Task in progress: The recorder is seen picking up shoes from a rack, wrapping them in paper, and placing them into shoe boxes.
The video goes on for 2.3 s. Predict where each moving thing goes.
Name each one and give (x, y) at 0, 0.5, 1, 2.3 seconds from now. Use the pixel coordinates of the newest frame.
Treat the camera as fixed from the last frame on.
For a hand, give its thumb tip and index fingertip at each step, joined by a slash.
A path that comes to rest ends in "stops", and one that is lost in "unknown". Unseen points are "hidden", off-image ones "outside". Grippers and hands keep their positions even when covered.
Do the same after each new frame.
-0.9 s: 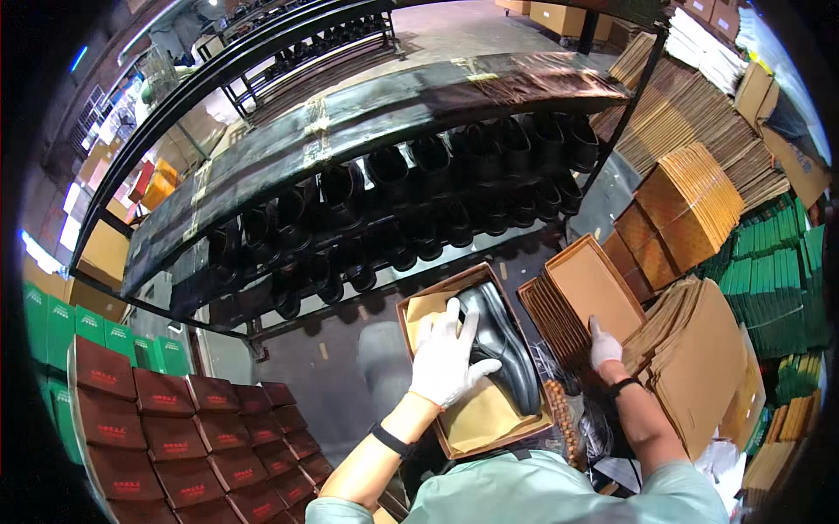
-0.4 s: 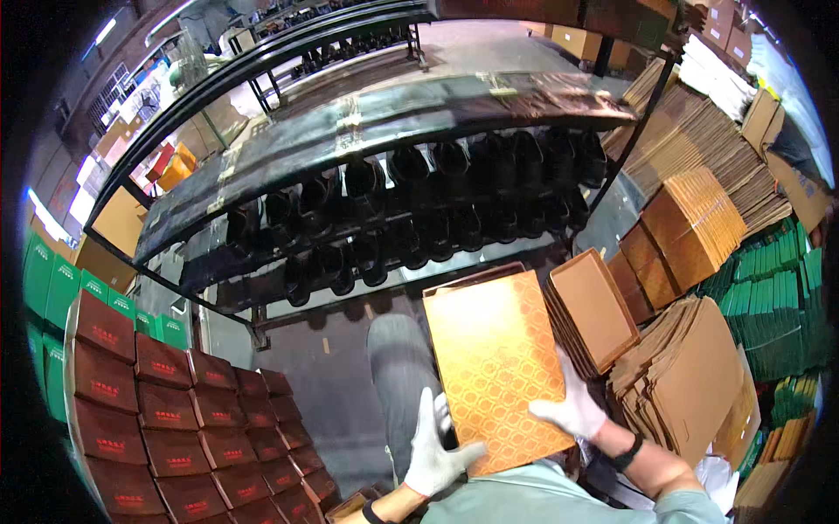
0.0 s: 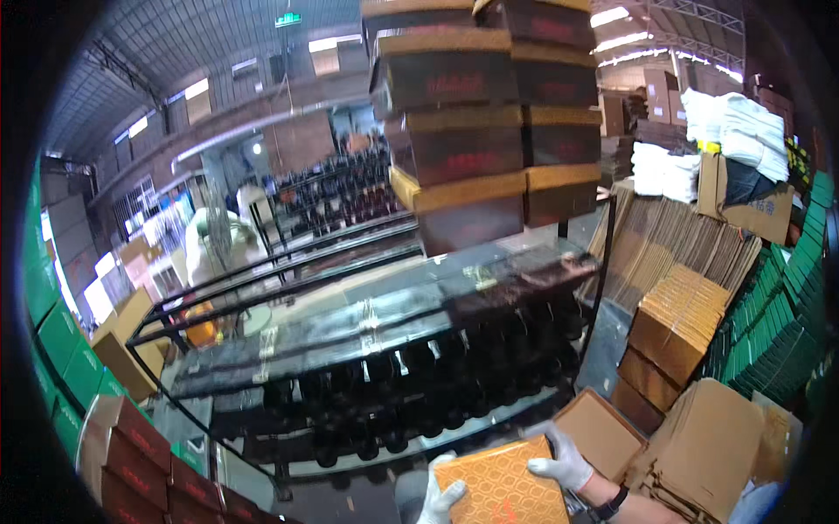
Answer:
orange patterned shoe box lid: (502, 490) (484, 463) outside hidden
brown shoe box with black shoes: (474, 378) (454, 215) outside outside
left hand: (455, 482)/(452, 458) (444, 456)/(431, 436) outside (389, 16)/(379, 10)
right hand: (523, 465)/(524, 434) (533, 504)/(528, 460) outside (443, 39)/(462, 39)

